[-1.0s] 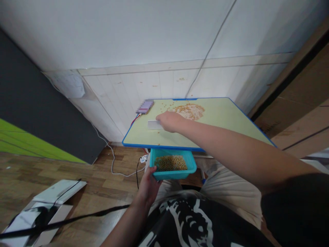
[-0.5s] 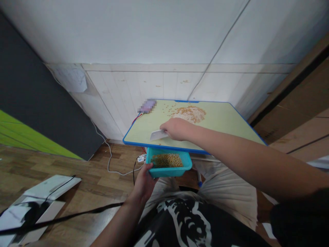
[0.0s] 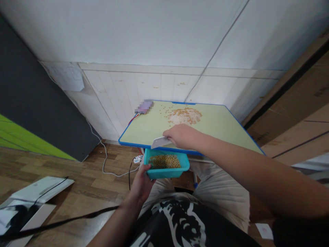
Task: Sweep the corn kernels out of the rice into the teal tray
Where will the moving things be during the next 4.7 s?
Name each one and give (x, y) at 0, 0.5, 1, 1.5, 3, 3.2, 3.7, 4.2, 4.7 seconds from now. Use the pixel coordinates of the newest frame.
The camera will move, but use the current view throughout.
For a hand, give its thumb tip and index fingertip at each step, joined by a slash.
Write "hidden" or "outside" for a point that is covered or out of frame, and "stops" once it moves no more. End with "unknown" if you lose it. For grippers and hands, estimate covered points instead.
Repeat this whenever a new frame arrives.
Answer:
teal plastic tray: (166, 163) (170, 164) (172, 164) (179, 166) (186, 166) stops
white card: (162, 142) (166, 142) (172, 140) (207, 125) (190, 136) (190, 137) (190, 140) (190, 141) (195, 133)
left hand: (152, 164)/(153, 156) (155, 164)/(156, 157) (157, 164)/(159, 158) (163, 165)/(165, 160) (171, 162)/(173, 159) stops
right hand: (169, 138)/(167, 140) (172, 138)/(169, 140) (182, 137)/(180, 139) (214, 122)/(210, 123) (195, 133)/(192, 133) (195, 133)/(192, 133) (196, 136)/(192, 136) (198, 139)/(195, 139) (201, 131)/(197, 130)

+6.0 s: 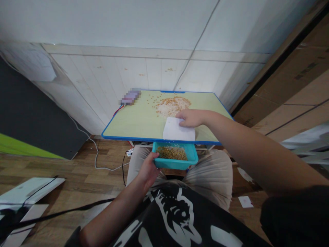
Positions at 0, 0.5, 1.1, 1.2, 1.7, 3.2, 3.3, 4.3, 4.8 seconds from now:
white card: (179, 129) (179, 126) (179, 128) (178, 129) (183, 128) (198, 111) (198, 110) (197, 112) (195, 110)
right hand: (183, 124)/(179, 127) (183, 122)/(179, 124) (181, 124)/(178, 125) (181, 124)/(178, 126) (187, 125)/(183, 126) (197, 116)/(197, 110) (197, 116)/(198, 109) (197, 117)/(197, 111) (195, 113)/(196, 108)

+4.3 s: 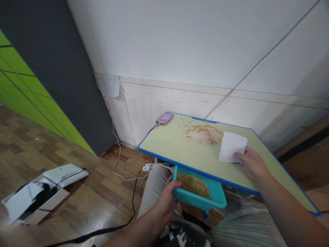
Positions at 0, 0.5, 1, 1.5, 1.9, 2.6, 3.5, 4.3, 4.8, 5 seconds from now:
teal plastic tray: (198, 187) (197, 188) (197, 188) (197, 188) (195, 188) (191, 187) (185, 184) (180, 184) stops
white card: (232, 148) (230, 145) (224, 155) (218, 143) (202, 136) (197, 136) (196, 139) (167, 144) (183, 148) (189, 149)
left hand: (180, 184)/(179, 176) (180, 183)/(180, 176) (180, 184)/(179, 175) (180, 183)/(179, 176) (179, 184)/(177, 175) (175, 183)/(173, 176) (169, 182)/(168, 172) (164, 183)/(163, 173) stops
right hand: (232, 153)/(232, 146) (231, 148)/(231, 143) (232, 157)/(229, 156) (228, 145)/(224, 144) (209, 135)/(204, 133) (202, 135)/(196, 132) (203, 137)/(195, 135) (177, 138)/(169, 139) (191, 142)/(183, 145) (197, 144)/(189, 147)

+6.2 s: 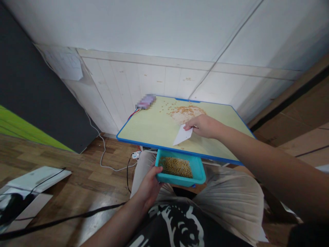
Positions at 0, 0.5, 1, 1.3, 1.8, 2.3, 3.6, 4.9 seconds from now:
white card: (183, 134) (184, 121) (183, 125) (182, 126) (184, 127) (185, 130) (185, 138) (185, 141)
right hand: (191, 128)/(183, 132) (192, 119)/(189, 122) (192, 123)/(188, 126) (192, 125)/(188, 127) (195, 126)/(189, 129) (195, 130)/(189, 130) (193, 135)/(189, 135) (192, 138)/(188, 139)

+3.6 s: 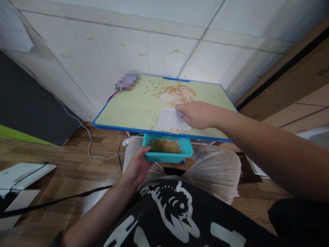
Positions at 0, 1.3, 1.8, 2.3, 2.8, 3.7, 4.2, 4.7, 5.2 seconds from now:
teal plastic tray: (167, 148) (167, 148) (167, 148) (170, 149) (169, 149) (169, 149) (167, 149) (153, 147) (152, 148)
white card: (174, 120) (173, 123) (194, 105) (202, 113) (189, 121) (179, 128) (177, 117) (160, 112) (153, 119)
left hand: (152, 147)/(154, 140) (152, 146)/(155, 140) (152, 147)/(155, 141) (152, 148)/(153, 143) (152, 147)/(153, 143) (153, 147)/(154, 142) (151, 148)/(153, 143) (137, 151)/(136, 142) (136, 152)/(135, 142)
right hand: (181, 117)/(177, 117) (180, 119)/(177, 121) (202, 103)/(197, 104) (200, 110)/(202, 110) (188, 119)/(189, 120) (177, 127)/(177, 126) (177, 116)/(178, 113) (159, 112)/(160, 107) (152, 119)/(152, 116)

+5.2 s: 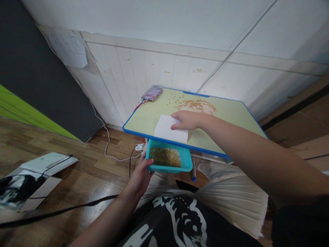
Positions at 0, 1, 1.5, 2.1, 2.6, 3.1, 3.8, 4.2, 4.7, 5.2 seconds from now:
teal plastic tray: (169, 157) (173, 158) (176, 161) (174, 163) hidden hidden (172, 163) stops
white card: (172, 130) (190, 130) (189, 132) (195, 84) (183, 91) (175, 93) (167, 99) (164, 104) (165, 112) (166, 115)
left hand: (154, 160)/(152, 149) (158, 160)/(157, 151) (161, 162)/(158, 152) (156, 160)/(155, 153) unknown
right hand: (171, 129)/(171, 126) (192, 129)/(193, 127) (198, 129)/(195, 129) (199, 85)/(198, 82) (187, 94)/(185, 91) (179, 96)/(176, 95) (175, 101)/(170, 100) (172, 104)/(168, 105) (173, 111)/(169, 113) (175, 113)/(172, 114)

